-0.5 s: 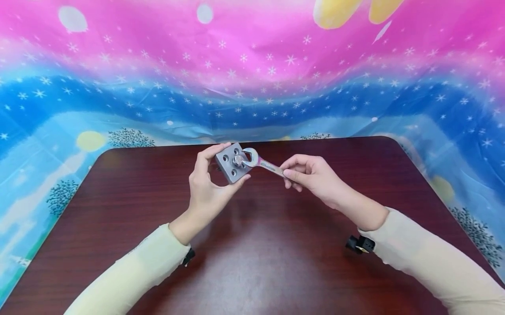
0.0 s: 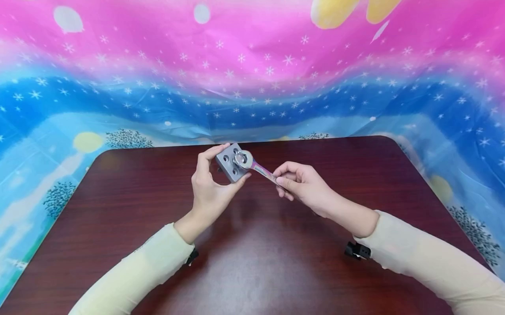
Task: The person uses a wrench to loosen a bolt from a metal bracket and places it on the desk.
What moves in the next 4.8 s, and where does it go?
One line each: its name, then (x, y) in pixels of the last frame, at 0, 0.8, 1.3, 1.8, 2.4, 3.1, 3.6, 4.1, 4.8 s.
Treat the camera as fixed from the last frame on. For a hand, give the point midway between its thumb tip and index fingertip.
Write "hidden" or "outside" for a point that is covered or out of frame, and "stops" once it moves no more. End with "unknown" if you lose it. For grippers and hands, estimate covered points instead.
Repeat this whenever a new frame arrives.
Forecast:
silver combination wrench: (276, 180) (281, 182) (282, 178) (282, 184) (289, 178) (289, 177) (291, 174) (296, 172) (296, 171)
square gray metal bracket with holes: (233, 164) (244, 174) (244, 186) (252, 211) (243, 204) (238, 203) (234, 204) (236, 203) (235, 193)
long silver hex bolt: (239, 159) (248, 172) (249, 185) (256, 210) (248, 203) (242, 202) (238, 204) (240, 203) (238, 193)
left hand: (238, 160) (248, 174) (251, 188) (257, 213) (249, 205) (243, 205) (241, 205) (242, 205) (241, 194)
right hand: (277, 181) (281, 182) (283, 178) (280, 186) (287, 181) (286, 180) (288, 179) (291, 178) (292, 176)

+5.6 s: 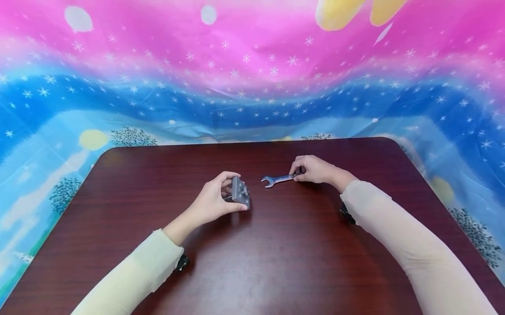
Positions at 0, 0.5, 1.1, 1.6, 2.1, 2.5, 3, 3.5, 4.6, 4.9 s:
square gray metal bracket with holes: (240, 192) (244, 186) (254, 178) (256, 179) (257, 176) (259, 170) (260, 176) (261, 181) (256, 177) (254, 176)
long silver hex bolt: (242, 192) (245, 187) (251, 181) (253, 183) (252, 180) (253, 175) (256, 182) (256, 187) (251, 183) (250, 182)
left hand: (246, 192) (248, 186) (260, 179) (263, 180) (263, 176) (265, 170) (267, 175) (268, 181) (262, 176) (261, 174)
right hand: (295, 178) (295, 170) (277, 175) (266, 179) (265, 176) (268, 170) (268, 172) (270, 180) (267, 177) (267, 175)

